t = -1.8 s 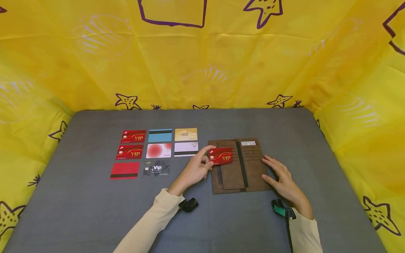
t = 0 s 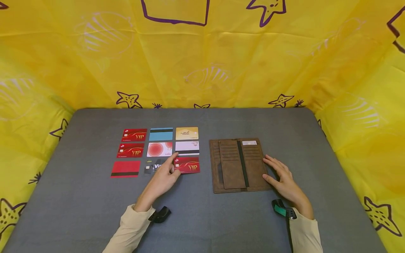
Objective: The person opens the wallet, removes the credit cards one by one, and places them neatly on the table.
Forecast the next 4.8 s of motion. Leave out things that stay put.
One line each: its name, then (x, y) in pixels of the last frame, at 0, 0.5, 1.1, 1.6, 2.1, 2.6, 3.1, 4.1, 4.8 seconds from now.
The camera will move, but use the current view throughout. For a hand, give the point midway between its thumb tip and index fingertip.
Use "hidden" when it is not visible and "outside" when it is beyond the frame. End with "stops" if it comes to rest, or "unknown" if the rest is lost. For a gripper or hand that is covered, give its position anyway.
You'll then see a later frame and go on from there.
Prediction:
left hand: (175, 162) (177, 163) (176, 164) (178, 164) (192, 168) (209, 166) (229, 156) (243, 146) (244, 141)

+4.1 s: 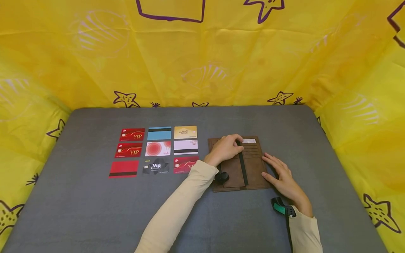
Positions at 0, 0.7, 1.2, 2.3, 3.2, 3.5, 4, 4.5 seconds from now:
white VIP card with diamond picture: (249, 141) (249, 141) (249, 141) (249, 141) (247, 138) (247, 138) (245, 133) (240, 129)
left hand: (242, 145) (243, 140) (242, 141) (242, 141) (242, 137) (242, 135) (239, 129) (232, 123)

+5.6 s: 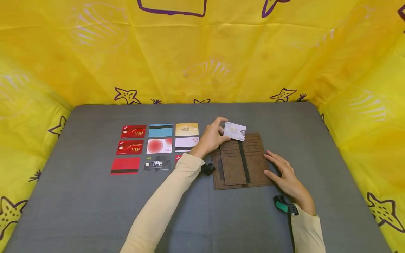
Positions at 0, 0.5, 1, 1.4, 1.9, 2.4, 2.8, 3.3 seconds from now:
white VIP card with diamond picture: (235, 131) (229, 139) (225, 151) (215, 161) (204, 178) (191, 182) stops
left hand: (227, 129) (221, 138) (215, 152) (206, 164) (194, 181) (181, 185) stops

